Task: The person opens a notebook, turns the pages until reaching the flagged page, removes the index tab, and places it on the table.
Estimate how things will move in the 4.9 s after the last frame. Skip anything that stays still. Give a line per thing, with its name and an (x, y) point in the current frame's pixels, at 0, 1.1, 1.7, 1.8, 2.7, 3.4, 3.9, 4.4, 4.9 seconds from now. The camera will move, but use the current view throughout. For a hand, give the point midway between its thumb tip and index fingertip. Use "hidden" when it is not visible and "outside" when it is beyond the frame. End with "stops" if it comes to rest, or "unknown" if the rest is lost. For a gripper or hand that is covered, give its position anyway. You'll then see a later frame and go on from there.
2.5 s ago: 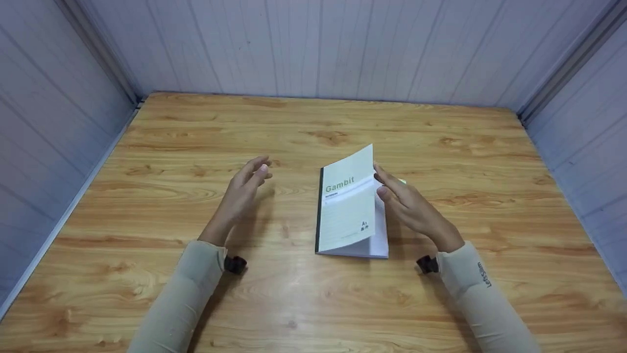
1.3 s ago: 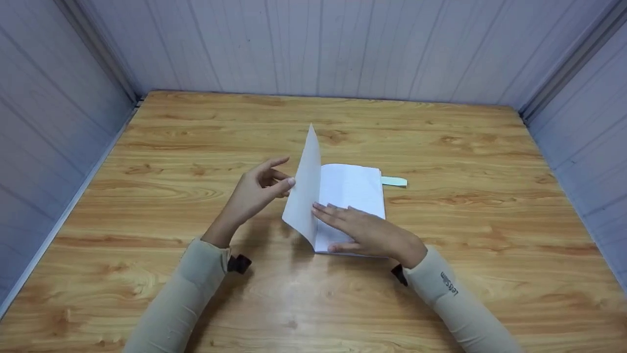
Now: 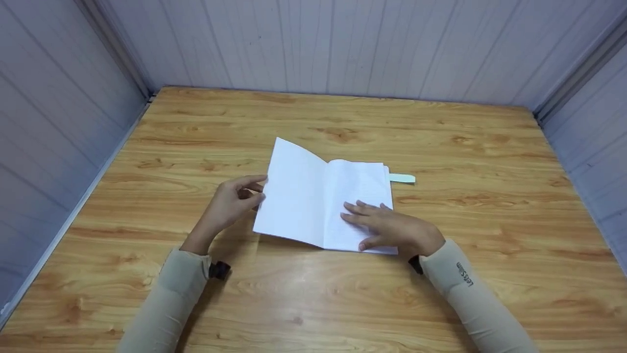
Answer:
left hand: (263, 186) (275, 215) stops
right hand: (348, 230) (365, 226) unknown

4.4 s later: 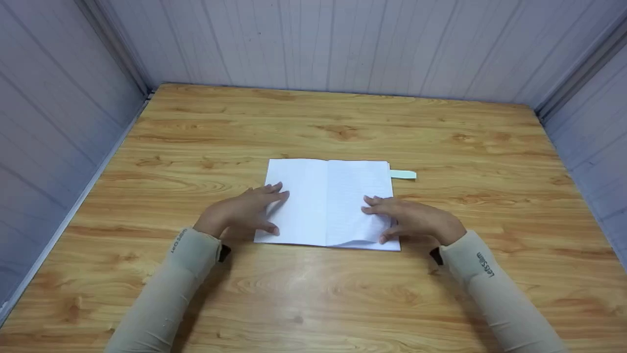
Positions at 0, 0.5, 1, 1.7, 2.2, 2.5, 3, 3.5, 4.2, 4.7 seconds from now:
left hand: (280, 210) (323, 212) (354, 232) (359, 232) (354, 219) (349, 204) (336, 186) (316, 177) (301, 173) (297, 184)
right hand: (370, 224) (369, 224) (368, 224) (369, 223) (381, 201) (385, 191) (378, 200) (371, 217) unknown

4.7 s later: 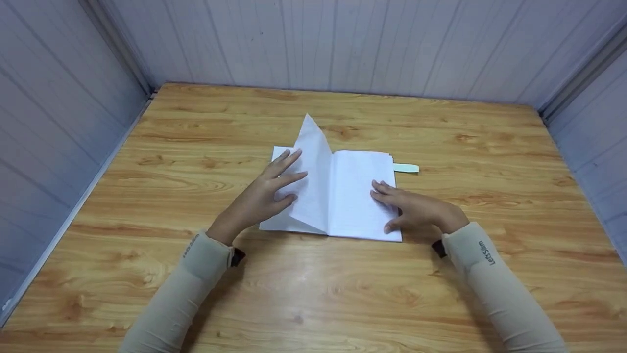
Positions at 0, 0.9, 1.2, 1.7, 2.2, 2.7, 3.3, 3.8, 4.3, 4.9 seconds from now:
left hand: (298, 184) (288, 209) stops

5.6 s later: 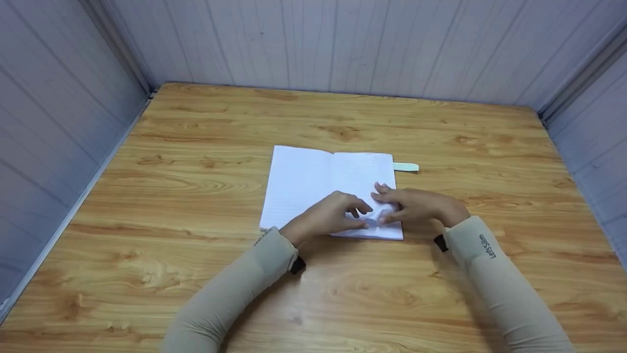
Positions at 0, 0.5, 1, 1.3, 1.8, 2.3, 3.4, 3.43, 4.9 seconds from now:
left hand: (367, 218) (369, 216) (365, 210) (363, 200) (348, 179) (329, 169) (318, 174) (318, 175) (291, 208)
right hand: (373, 206) (372, 206) (377, 197) (386, 185) (388, 179) (379, 197) (377, 208) stops

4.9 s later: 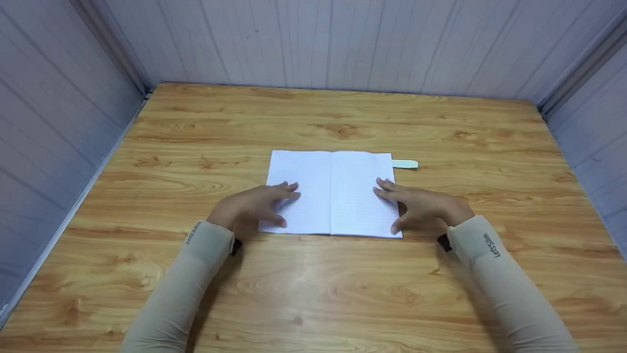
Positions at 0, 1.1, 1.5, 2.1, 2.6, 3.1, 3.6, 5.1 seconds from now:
left hand: (290, 208) (288, 209) (288, 208) (288, 209) (288, 209) (288, 208) (296, 202) (368, 215)

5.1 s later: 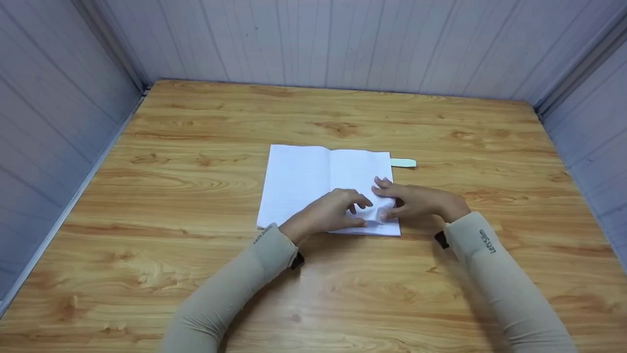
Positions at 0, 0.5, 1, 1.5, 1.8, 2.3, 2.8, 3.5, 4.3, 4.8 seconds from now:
left hand: (366, 214) (367, 216) (363, 207) (352, 183) (339, 169) (321, 166) (320, 168) (307, 185) (292, 206) (291, 206)
right hand: (373, 201) (373, 202) (379, 193) (388, 176) (384, 185) (378, 200) unknown

